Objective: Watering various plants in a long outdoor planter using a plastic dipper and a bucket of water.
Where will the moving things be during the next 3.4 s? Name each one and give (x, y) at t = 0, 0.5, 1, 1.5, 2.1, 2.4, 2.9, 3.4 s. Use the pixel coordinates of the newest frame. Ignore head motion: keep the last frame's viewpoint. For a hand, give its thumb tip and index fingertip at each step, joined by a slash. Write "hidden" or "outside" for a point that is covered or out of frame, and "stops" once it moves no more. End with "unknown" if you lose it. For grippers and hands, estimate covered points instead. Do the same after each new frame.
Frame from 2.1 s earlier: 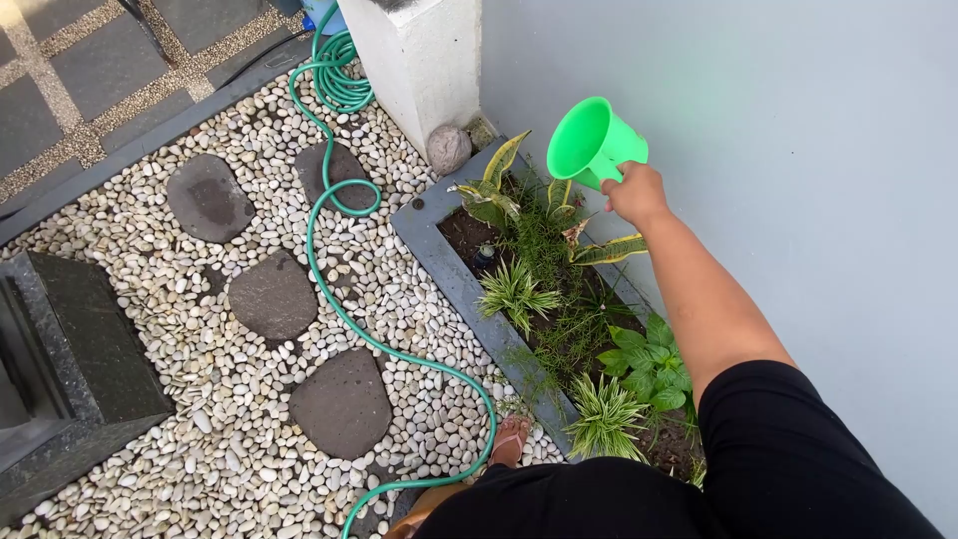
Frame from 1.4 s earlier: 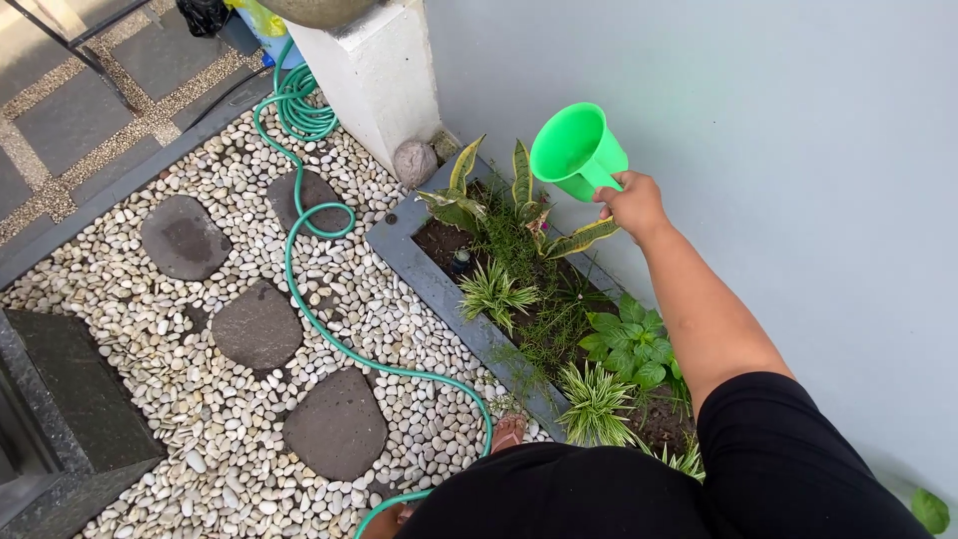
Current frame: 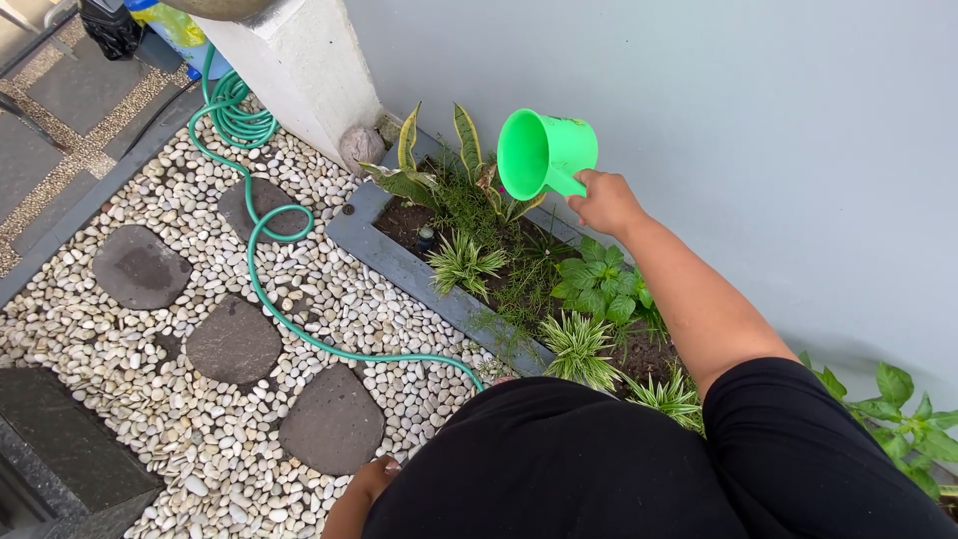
green plastic dipper: (548, 154) (549, 165) (611, 190) (649, 193) (611, 227) (601, 243) (658, 241) (705, 242)
left hand: (403, 472)/(398, 468) (405, 470)/(397, 467) (406, 459)/(399, 454) (419, 445)/(413, 439) (415, 462)/(409, 457) (420, 461)/(414, 453) (418, 445)/(414, 440) (425, 423)/(418, 417)
right hand: (569, 198)/(578, 175) (574, 209)/(582, 185) (632, 232)/(641, 211) (662, 240)/(674, 221) (633, 274)/(641, 252) (627, 290)/(631, 267) (674, 289)/(686, 269) (712, 294)/(727, 277)

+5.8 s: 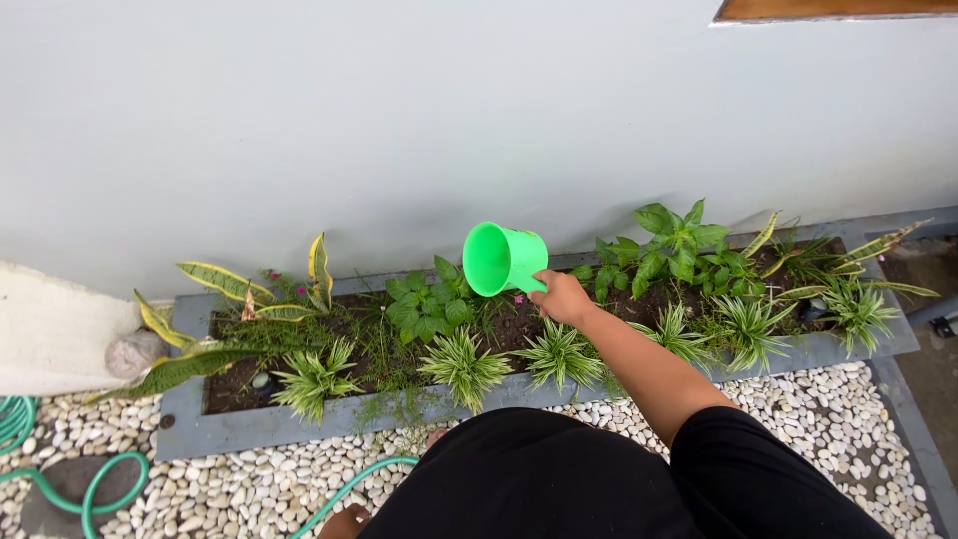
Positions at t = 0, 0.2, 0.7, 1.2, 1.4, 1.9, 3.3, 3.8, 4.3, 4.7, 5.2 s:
green plastic dipper: (504, 260) (486, 265) (475, 280) (477, 281) (501, 267) (533, 242) (650, 219) (653, 262) (651, 296) (664, 298) (681, 302)
left hand: (375, 520)/(370, 525) outside outside outside outside outside outside outside outside/(449, 536) (458, 530)/(450, 518) (458, 525)/(444, 516)
right hand: (532, 295)/(537, 275) (522, 296)/(524, 274) (521, 314)/(511, 295) (524, 305)/(519, 282) (541, 296)/(536, 273) (565, 282)/(560, 260) (668, 256)/(679, 244) (684, 304)/(690, 287) (675, 350)/(673, 328) (695, 344)/(698, 326) (702, 354)/(702, 336)

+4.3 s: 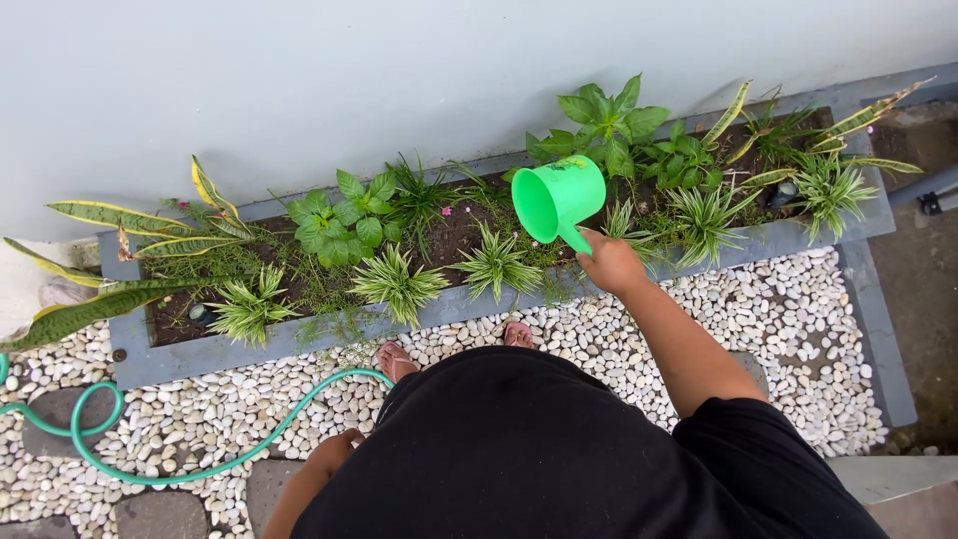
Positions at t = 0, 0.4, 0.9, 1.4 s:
green plastic dipper: (558, 199) (566, 202) (594, 203) (624, 200)
left hand: (368, 455)/(366, 446) (371, 441)/(368, 430) (373, 436)/(366, 427) (376, 427)/(372, 422)
right hand: (580, 258)/(584, 233) (595, 252)/(606, 230) (611, 260)/(616, 239) (633, 256)/(641, 240)

